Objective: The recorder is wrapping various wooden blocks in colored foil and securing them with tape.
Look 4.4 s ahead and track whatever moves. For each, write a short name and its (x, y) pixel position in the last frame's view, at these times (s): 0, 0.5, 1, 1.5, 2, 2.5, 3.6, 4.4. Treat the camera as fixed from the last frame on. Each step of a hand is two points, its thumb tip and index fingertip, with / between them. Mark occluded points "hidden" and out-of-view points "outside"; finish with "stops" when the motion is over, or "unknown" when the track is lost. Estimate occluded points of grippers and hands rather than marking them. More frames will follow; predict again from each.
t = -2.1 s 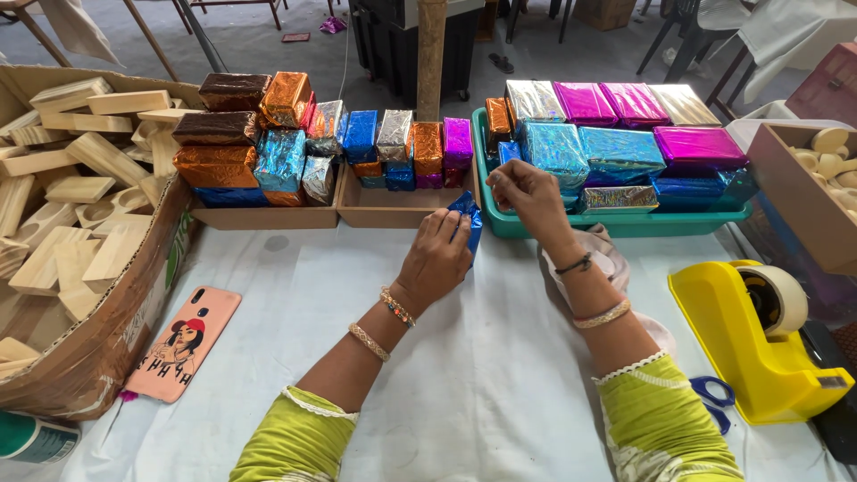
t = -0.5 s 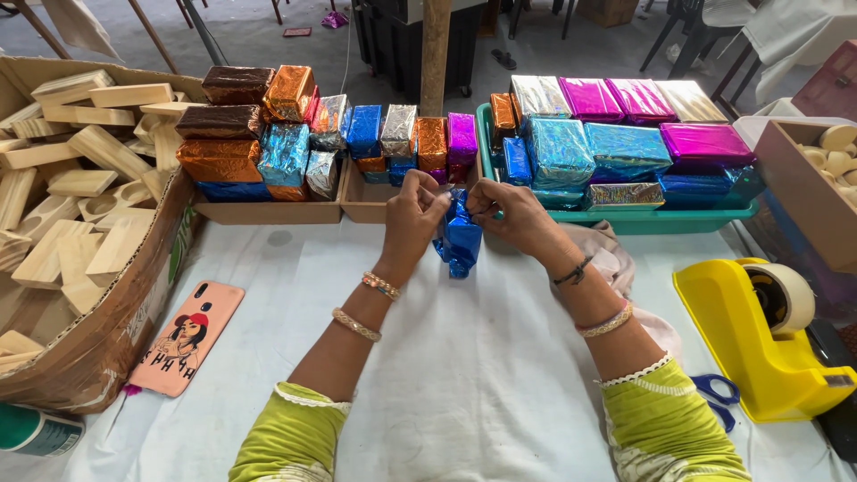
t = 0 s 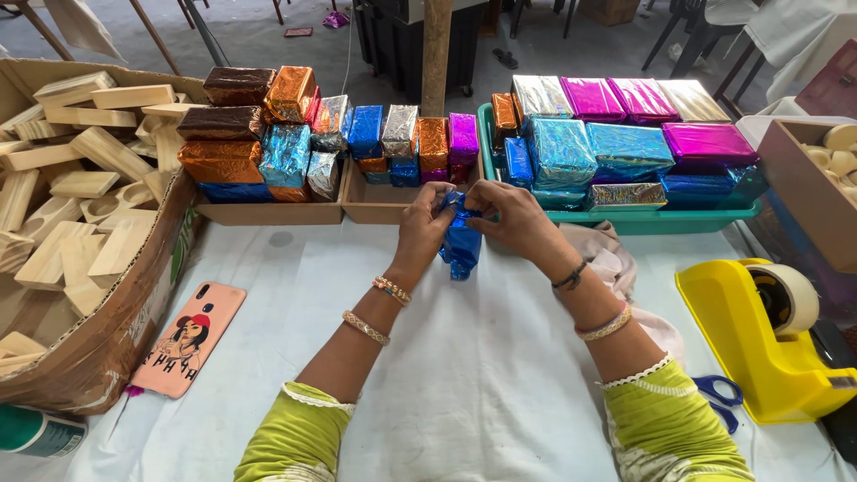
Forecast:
left hand: (456, 207)/(454, 189) (464, 212)/(455, 187) (465, 212)/(454, 186) (462, 212)/(452, 187) (446, 214)/(424, 211) (455, 211)/(449, 210) (457, 226)/(468, 212) (455, 217)/(449, 178)
right hand: (467, 223)/(472, 202) (471, 215)/(473, 202) (465, 200)/(472, 195) (466, 212)/(471, 199) (466, 208)/(465, 200) (468, 215)/(461, 188) (475, 202)/(472, 183) (468, 229)/(467, 197)

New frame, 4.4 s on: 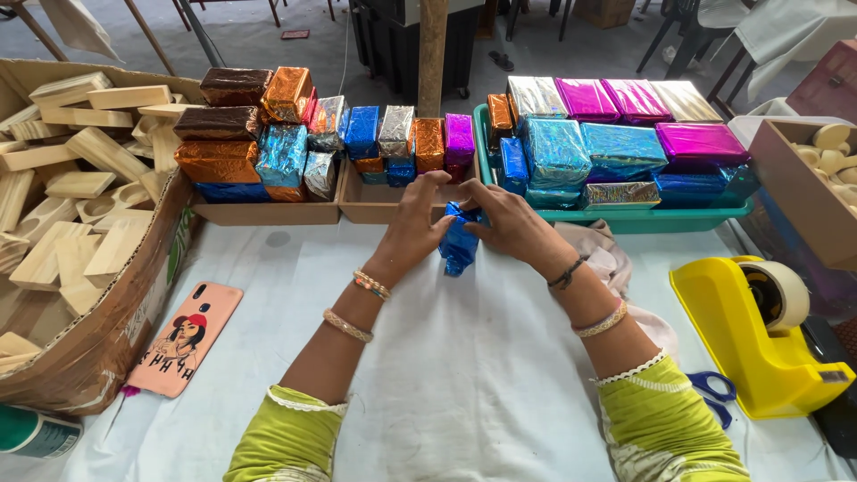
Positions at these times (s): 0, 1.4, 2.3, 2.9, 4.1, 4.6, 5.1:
piece of clear tape: hidden hidden (818, 368) (809, 347) (820, 356) (819, 365) (827, 375)
left hand: (453, 215)/(447, 177) (458, 239)/(463, 212) (452, 239)/(461, 214) stops
right hand: (466, 228)/(464, 195) (510, 318)/(517, 291) (843, 358)/(845, 354) (813, 351)/(815, 347) (842, 357)/outside (835, 364)/outside (849, 377)/outside

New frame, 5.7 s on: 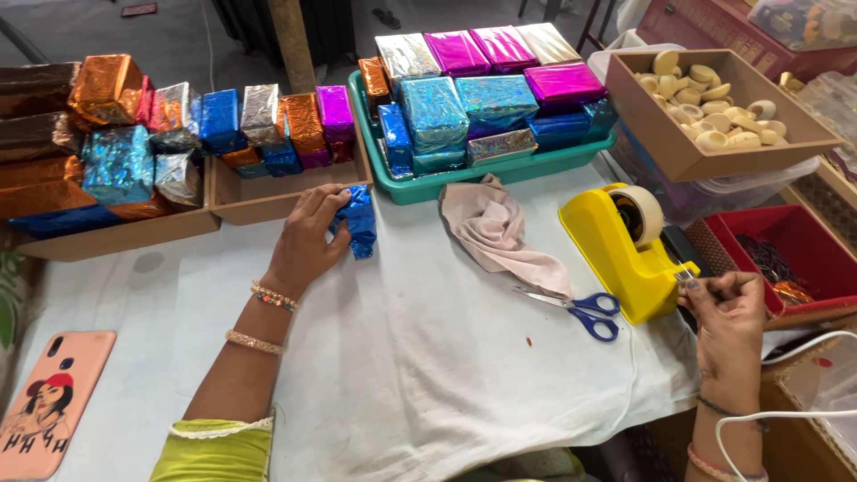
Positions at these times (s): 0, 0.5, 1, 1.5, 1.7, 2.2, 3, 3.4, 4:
piece of clear tape: (684, 277) (688, 281) (688, 278) (686, 300) (624, 286) (383, 191) (354, 190) (360, 188) hidden
right hand: (693, 282)/(720, 283) (691, 286)/(715, 299) (689, 283)/(709, 299) (686, 300)/(706, 317) (622, 289)/(645, 294) (383, 196)/(398, 183) (357, 192)/(358, 170) (359, 188)/(367, 171) (359, 185)/(366, 181)

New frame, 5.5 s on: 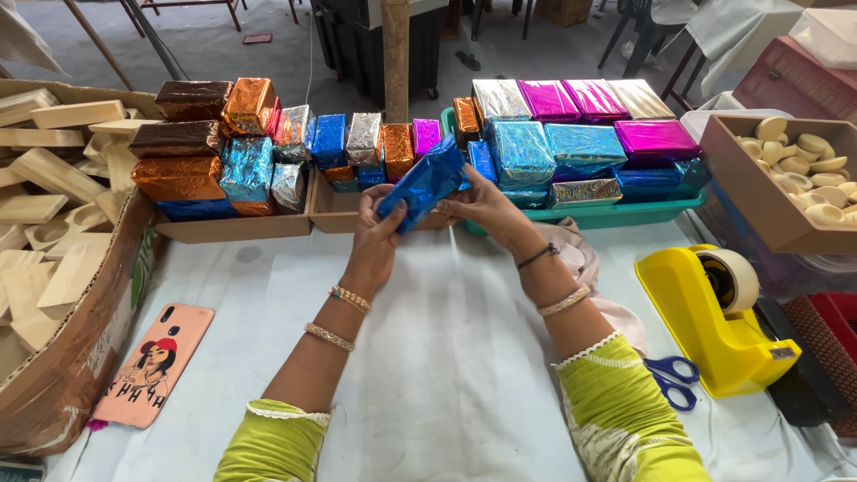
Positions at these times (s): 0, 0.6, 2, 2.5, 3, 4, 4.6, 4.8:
block wrapped in blue foil: (423, 185) (422, 236) stops
left hand: (394, 201)/(384, 188) (425, 233)/(420, 211) (436, 227)/(429, 219) (433, 220)/(425, 218) (428, 217)/(423, 214) (409, 216)/(405, 196) (411, 224)/(403, 243) (414, 220)/(401, 223)
right hand: (442, 203)/(442, 177) (438, 244)/(432, 211) (437, 193)/(450, 177) (437, 223)/(440, 200) (432, 228)/(433, 204) (428, 226)/(426, 205) (435, 223)/(427, 203) (437, 222)/(427, 201)

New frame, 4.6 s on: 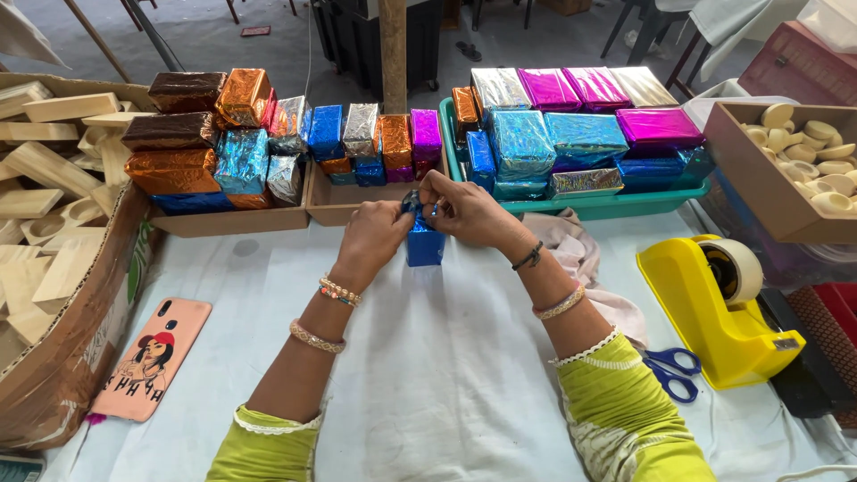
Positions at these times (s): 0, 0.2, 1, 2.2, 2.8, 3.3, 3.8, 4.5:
block wrapped in blue foil: (424, 234) (425, 234) (426, 237) (434, 234) (434, 235) (436, 237) (439, 232) (427, 199)
left hand: (411, 216)/(403, 235) (413, 212)/(400, 215) (418, 204)/(406, 196) (423, 222)/(429, 213) (420, 224)/(426, 215) (425, 230)/(430, 217) (433, 228)/(441, 215) (437, 232)/(442, 215)
right hand: (435, 215)/(427, 194) (437, 214)/(426, 193) (427, 213)/(426, 194) (439, 195)/(439, 179) (434, 198)/(431, 178) (430, 198)/(425, 178) (432, 204)/(424, 184) (427, 203)/(422, 191)

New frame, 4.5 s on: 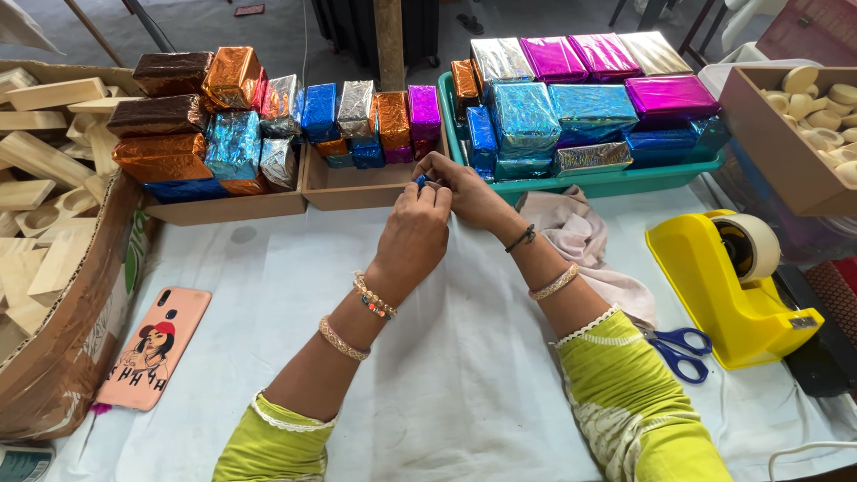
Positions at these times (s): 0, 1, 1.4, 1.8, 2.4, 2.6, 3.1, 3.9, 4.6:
block wrapped in blue foil: (424, 185) (423, 183) (422, 182) (423, 183) (431, 217) (431, 220) (431, 221) (434, 221) (427, 218)
left hand: (435, 218)/(440, 201) (437, 220)/(439, 200) (437, 221)/(438, 205) (437, 220)/(438, 204) (426, 211)/(419, 208) (425, 211)/(416, 208) (424, 212)/(415, 209) (430, 215)/(424, 210) (410, 194)/(410, 190)
right hand: (425, 189)/(419, 177) (427, 174)/(426, 159) (426, 180)/(423, 160) (431, 178)/(431, 153) (435, 170)/(438, 151) (428, 192)/(426, 160) stops

